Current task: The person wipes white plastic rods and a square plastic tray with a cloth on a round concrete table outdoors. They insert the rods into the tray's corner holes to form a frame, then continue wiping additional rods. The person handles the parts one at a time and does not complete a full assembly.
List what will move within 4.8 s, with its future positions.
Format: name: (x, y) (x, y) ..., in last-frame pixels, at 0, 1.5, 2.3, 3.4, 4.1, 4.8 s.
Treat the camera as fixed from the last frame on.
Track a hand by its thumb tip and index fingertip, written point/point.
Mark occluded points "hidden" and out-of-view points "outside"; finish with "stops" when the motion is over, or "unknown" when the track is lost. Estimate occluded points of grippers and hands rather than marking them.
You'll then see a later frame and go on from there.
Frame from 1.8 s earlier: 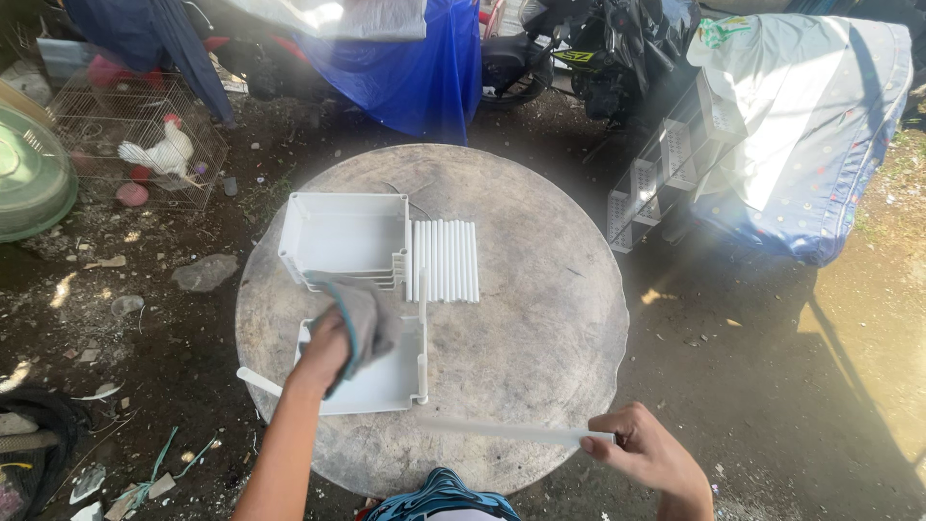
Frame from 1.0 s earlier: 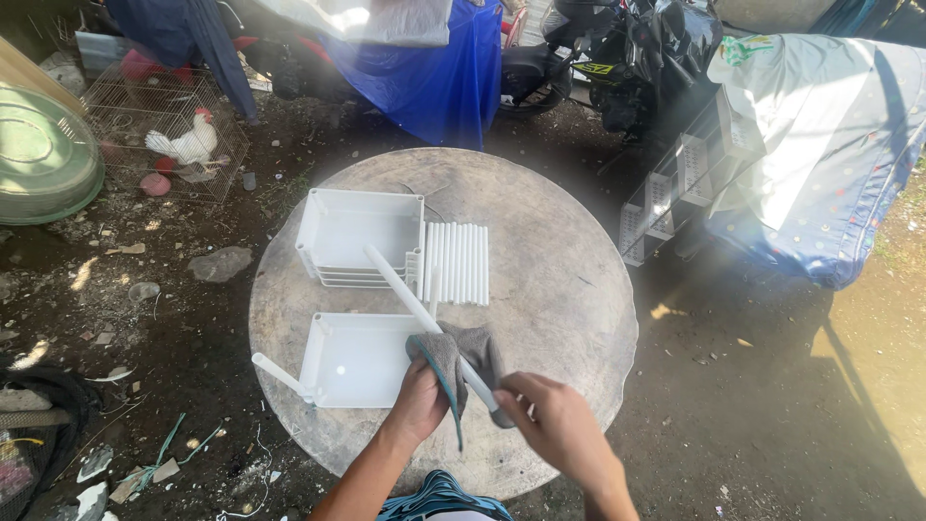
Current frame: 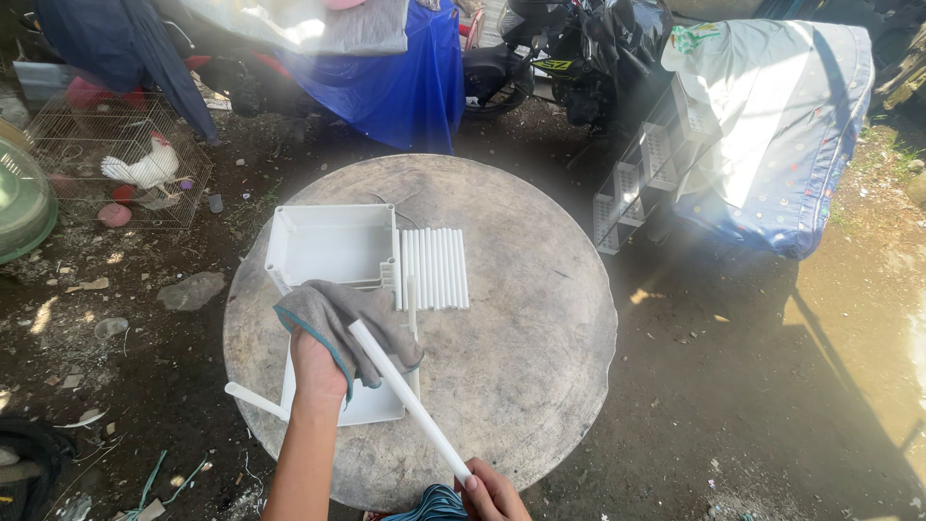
white plastic rod: (414, 404) (408, 364) (434, 310) (438, 298) (503, 338) (506, 232)
gray cloth with teal edge: (344, 327) (362, 315) (445, 366) (451, 354) (473, 407) (470, 354)
left hand: (316, 303)/(331, 293) (334, 289)/(344, 286) (447, 349)/(460, 349) (444, 329)/(461, 332) (482, 387)/(489, 396) (463, 334)/(476, 328)
right hand: (466, 471)/(459, 490) (464, 428)/(465, 422) (471, 387)/(463, 415) (451, 397)/(466, 399) (551, 237)/(535, 246) (563, 295)/(559, 290)

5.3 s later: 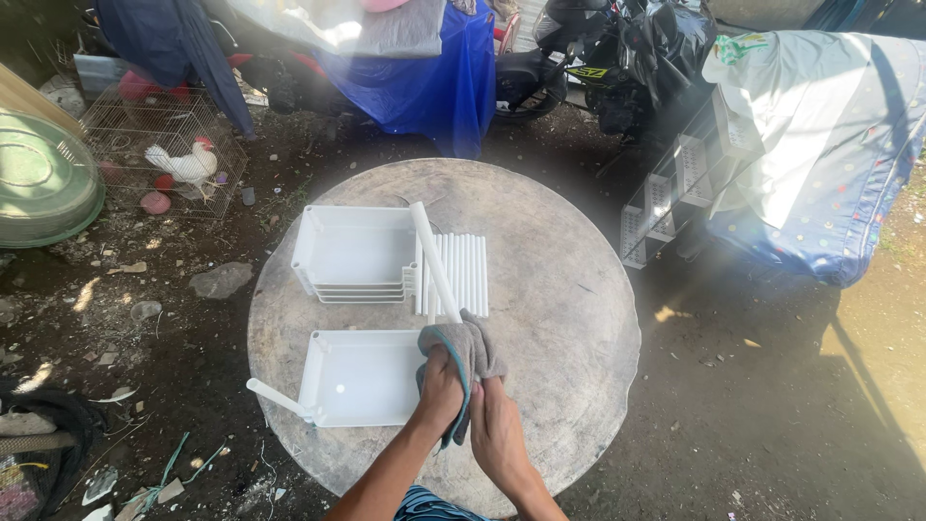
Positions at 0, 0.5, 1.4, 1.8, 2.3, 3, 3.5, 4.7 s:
white plastic rod: (447, 297) (440, 357) (437, 400) (438, 392) (444, 369) (499, 353) (569, 269) (424, 344)
gray cloth with teal edge: (462, 359) (425, 340) (399, 364) (389, 369) (436, 363) (485, 402) (448, 452) (435, 344)
left hand: (458, 335)/(468, 343) (395, 297)/(431, 305) (347, 334)/(381, 317) (347, 315)/(366, 309) (430, 324)/(449, 325) (487, 375)/(497, 392) (449, 406)/(463, 413) (397, 304)/(413, 302)
right hand: (476, 387)/(471, 383) (470, 433)/(460, 443) (499, 431)/(488, 459) (486, 437)/(490, 433) (481, 428)/(468, 457) (527, 303)/(500, 304) (635, 248)/(627, 248) (463, 415)/(456, 407)

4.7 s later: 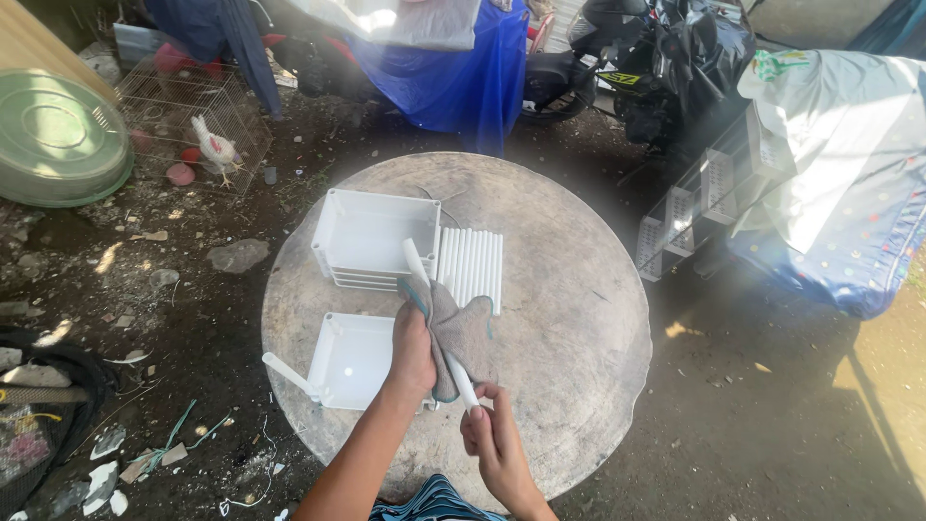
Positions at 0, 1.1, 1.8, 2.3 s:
white plastic rod: (443, 333) (467, 288) (524, 302) (466, 333)
gray cloth with teal edge: (453, 334) (467, 335) (510, 338) (495, 404)
left hand: (418, 291)/(435, 291) (481, 302)/(487, 309) (480, 333)/(479, 319) (436, 232)/(450, 251)
right hand: (476, 407)/(469, 398) (514, 362)/(487, 359) (519, 326)/(505, 319) (486, 392)/(476, 393)

